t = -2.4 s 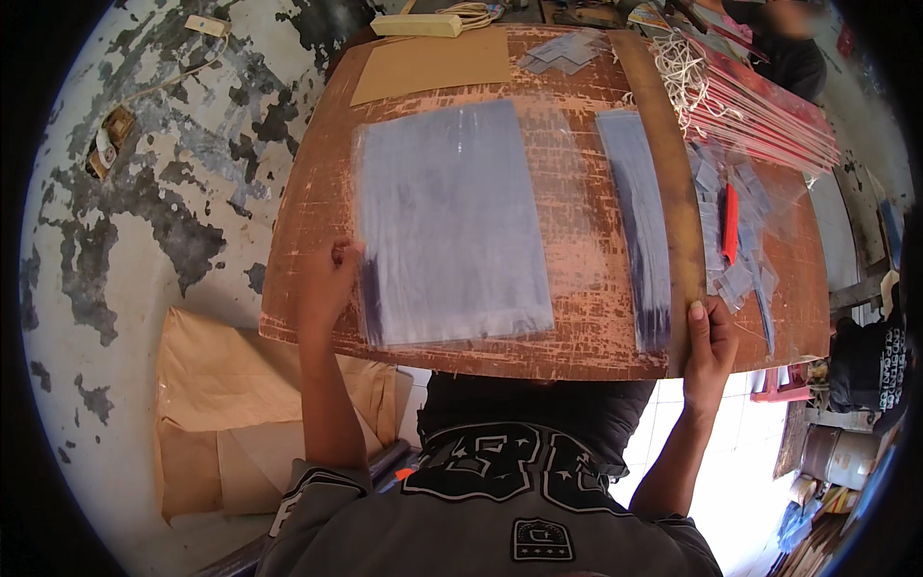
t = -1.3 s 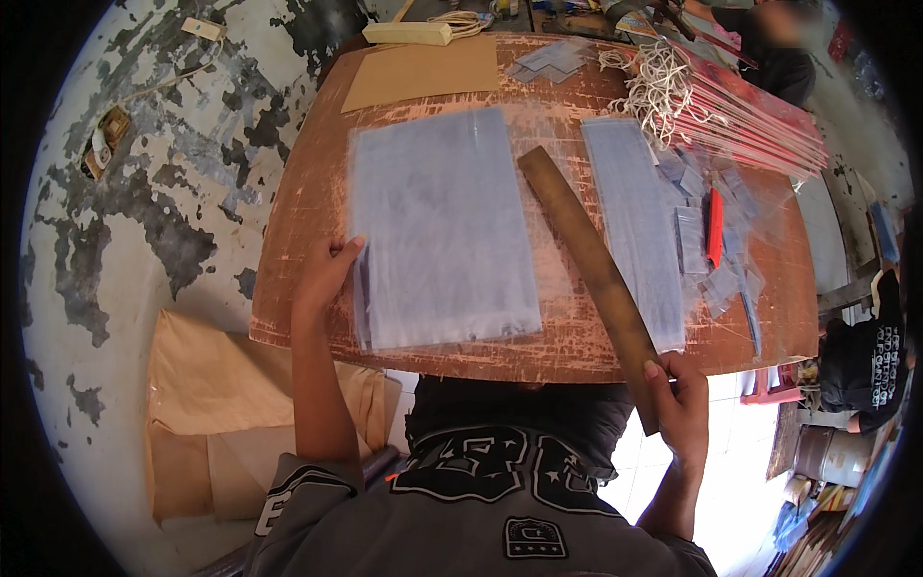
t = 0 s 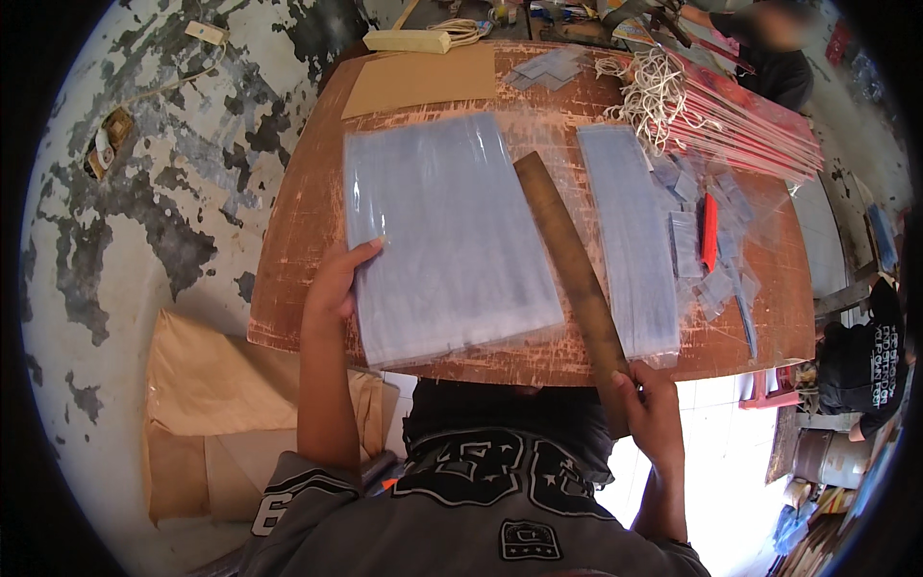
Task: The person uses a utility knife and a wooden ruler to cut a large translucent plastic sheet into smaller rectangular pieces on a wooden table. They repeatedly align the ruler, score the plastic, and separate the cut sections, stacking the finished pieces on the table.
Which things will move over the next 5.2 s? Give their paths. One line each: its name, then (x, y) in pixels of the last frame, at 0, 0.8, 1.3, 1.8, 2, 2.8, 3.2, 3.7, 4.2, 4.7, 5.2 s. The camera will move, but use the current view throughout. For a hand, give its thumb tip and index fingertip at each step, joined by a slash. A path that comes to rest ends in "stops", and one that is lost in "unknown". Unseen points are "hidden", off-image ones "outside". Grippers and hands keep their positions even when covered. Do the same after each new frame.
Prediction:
stack of wide translucent plastic sheets: (448, 239) (377, 143) (320, 168) (338, 163) (336, 164) (331, 161) (350, 156) stops
long wooden ruler: (580, 283) (592, 278) (600, 267) (633, 253) (704, 238) (757, 275) stops
stack of narrow translucent plastic strips: (635, 238) (635, 238) (635, 238) (635, 238) (635, 238) (635, 238) (635, 238) (635, 238) (631, 235) (630, 237) (501, 207)
left hand: (377, 240)/(385, 238) (311, 139)/(318, 133) (273, 180)/(283, 180) (281, 168)/(288, 172) (282, 167)/(286, 169) (265, 179)/(246, 172) (378, 234)/(368, 205) (599, 357)/(610, 316) (606, 359)/(618, 315) (588, 295)/(579, 258) (482, 223)/(489, 198)
right hand: (619, 378)/(622, 385) (631, 363)/(620, 379) (635, 361)/(626, 378) (657, 369)/(648, 387) (705, 369)/(689, 388) (754, 323)/(751, 327) (745, 324)/(757, 323) (664, 307)/(684, 298) (665, 284)/(682, 285) (672, 277)/(675, 265) (508, 338)/(511, 318)

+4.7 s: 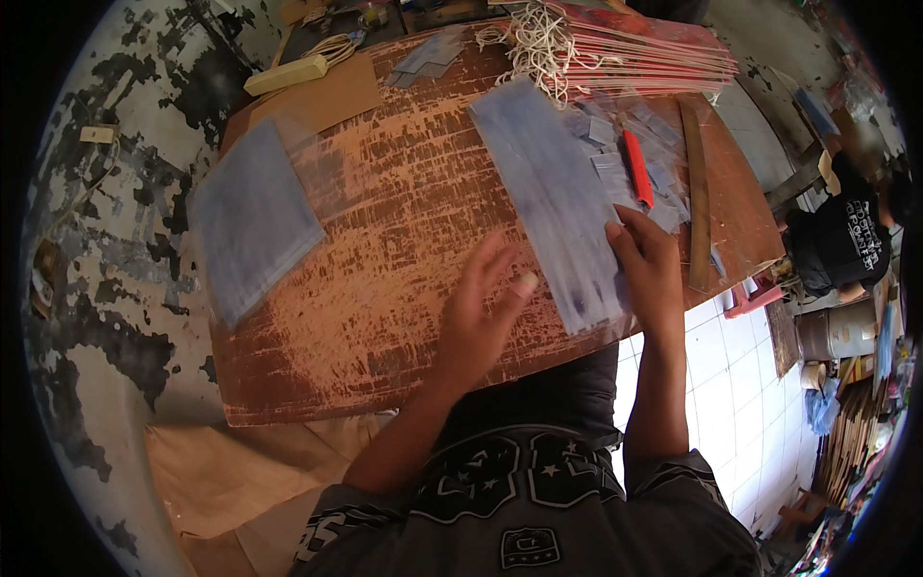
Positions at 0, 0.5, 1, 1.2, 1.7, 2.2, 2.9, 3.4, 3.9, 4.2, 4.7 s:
stack of narrow translucent plastic strips: (554, 202) (408, 219) (387, 274) (396, 275) stops
left hand: (526, 277)/(507, 241) (391, 245)/(393, 215) (353, 299)/(359, 272) (366, 296)/(361, 269) (371, 289)/(358, 263) stops
right hand: (611, 228)/(611, 213) (461, 347)/(458, 324) (526, 263)/(553, 213) (501, 274)/(527, 214) (483, 279)/(512, 217) (491, 278)/(514, 223) (510, 259)/(510, 234) (501, 253)/(508, 238) (507, 245)/(515, 225) (509, 251)/(518, 226) (510, 256)/(518, 233)

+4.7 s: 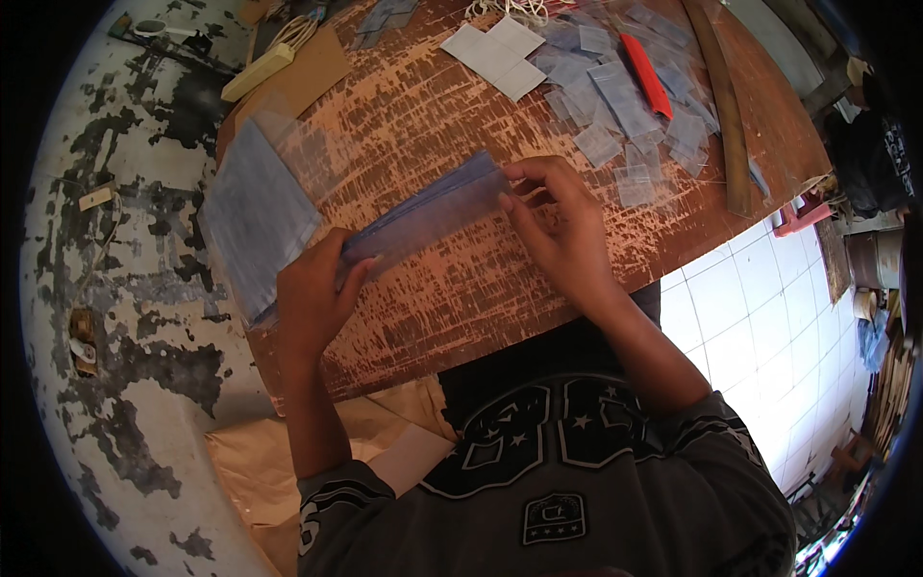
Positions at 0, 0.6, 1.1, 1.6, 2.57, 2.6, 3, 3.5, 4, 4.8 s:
stack of narrow translucent plastic strips: (384, 238) (374, 246) (374, 247) (376, 248) (376, 249) (377, 248) (373, 250) (370, 256) (381, 248) (380, 245)
left hand: (370, 259)/(349, 241) (377, 260)/(355, 238) (380, 263)/(356, 237) (378, 262)/(355, 238) (381, 264)/(357, 241) (382, 265)/(357, 241) (383, 265)/(359, 236) (383, 280)/(380, 226) (381, 274)/(383, 224) (377, 276)/(379, 218)
right hand: (509, 200)/(512, 173) (518, 200)/(519, 172) (529, 207)/(523, 176) (526, 209)/(520, 175) (525, 197)/(526, 176) (526, 197)/(526, 175) (518, 192)/(493, 167) (520, 194)/(491, 169) (513, 192)/(498, 171) (523, 191)/(526, 173)

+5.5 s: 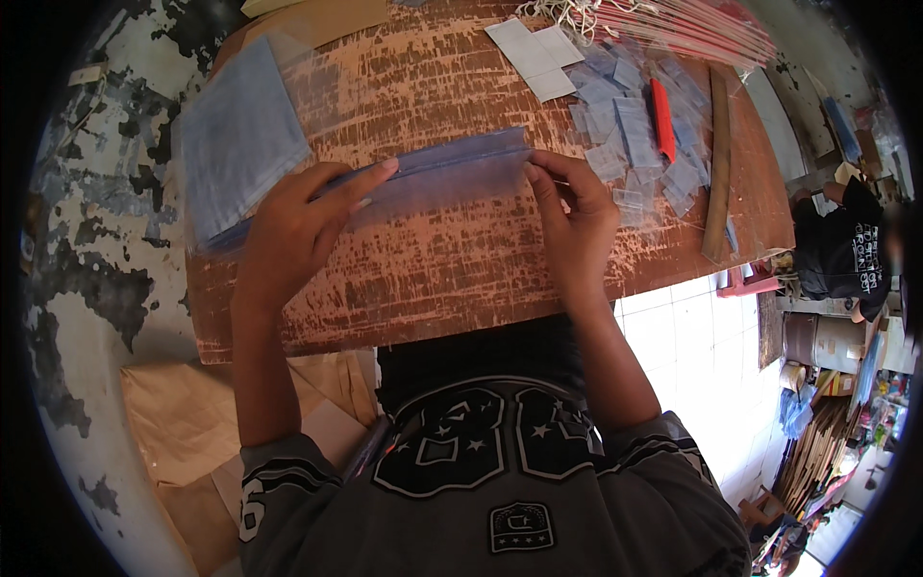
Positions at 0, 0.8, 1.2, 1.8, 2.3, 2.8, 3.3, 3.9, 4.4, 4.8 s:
stack of narrow translucent plastic strips: (378, 192) (372, 202) (379, 197) (367, 205) (368, 205) (370, 204) (372, 206) (362, 201) stops
left hand: (352, 205)/(383, 164) (361, 208)/(394, 159) (315, 225)/(304, 175) (211, 262)/(196, 244) (202, 260)/(200, 245) (199, 262)/(200, 241) (199, 262)/(195, 237) (204, 257)/(196, 234) (211, 259)/(201, 236) (216, 234)/(217, 226)
right hand: (532, 172)/(536, 157) (535, 169)/(540, 135) (531, 166)/(538, 153) (517, 179)/(528, 149) (521, 189)/(536, 164) (523, 191)/(536, 165) (526, 193)/(539, 175) (524, 190)/(523, 164) stops

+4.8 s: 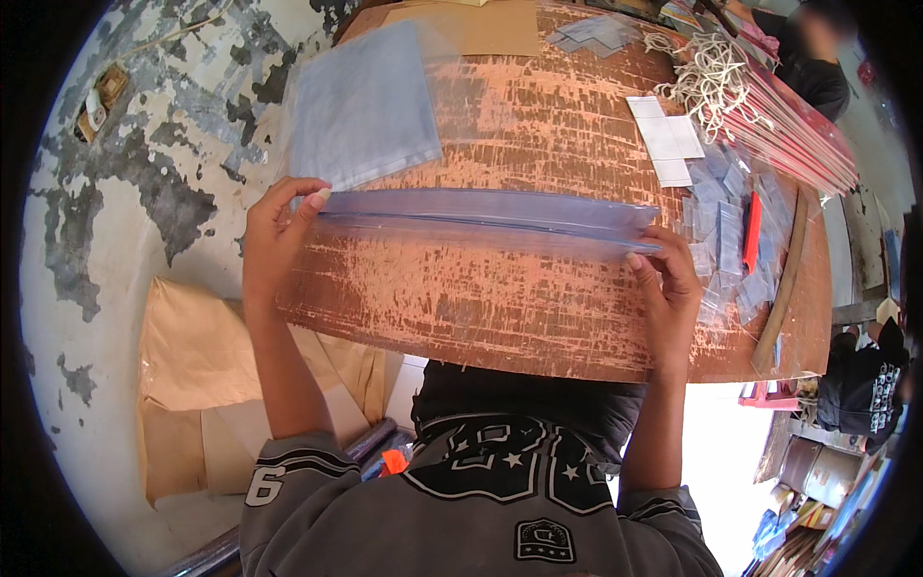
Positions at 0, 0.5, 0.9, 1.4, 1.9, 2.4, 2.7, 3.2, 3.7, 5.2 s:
stack of narrow translucent plastic strips: (487, 224) (478, 241) (473, 245) (469, 242) (479, 241) (482, 225) (489, 214) (495, 258) (494, 270) (497, 274)
smaller bunch of translucent plastic strips: (487, 206) (477, 204) (442, 115) (355, 102) stops
left hand: (321, 196)/(322, 188) (420, 207)/(415, 186) (392, 129)/(391, 124) (333, 105)/(328, 108) (398, 245)/(406, 210) (415, 243)/(415, 202) (411, 205)/(406, 180) (447, 244)/(445, 214) (434, 250)/(432, 210) (347, 245)/(333, 222)
right hand: (631, 260)/(636, 245) (631, 262)/(635, 244) (627, 262)/(627, 249) (625, 260)/(625, 248) (620, 260)/(623, 249) (621, 249)/(629, 234) (631, 244)/(632, 237) (625, 260)/(623, 269) (656, 302)/(656, 290) (628, 322)/(637, 309)

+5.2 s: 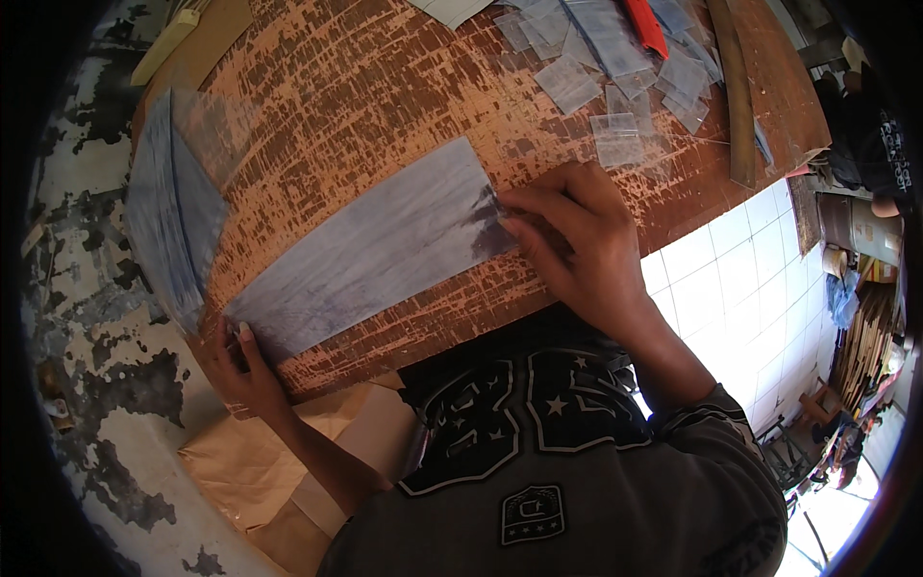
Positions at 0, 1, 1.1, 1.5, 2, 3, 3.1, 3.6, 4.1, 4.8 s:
left hand: (242, 328)/(223, 318) (246, 325)/(224, 310) (246, 324)/(225, 310) (244, 330)/(222, 312) (337, 321)/(320, 288) (344, 322)/(329, 293) (345, 322)/(331, 295) (349, 321)/(341, 299) stops
right hand: (517, 227)/(517, 204) (518, 224)/(518, 202) (517, 223)/(520, 201) (533, 219)/(528, 202) (530, 221)/(528, 208) (530, 220)/(526, 207) (530, 220)/(526, 207) (531, 220)/(525, 205) (520, 253)/(509, 233) (517, 249)/(509, 230)

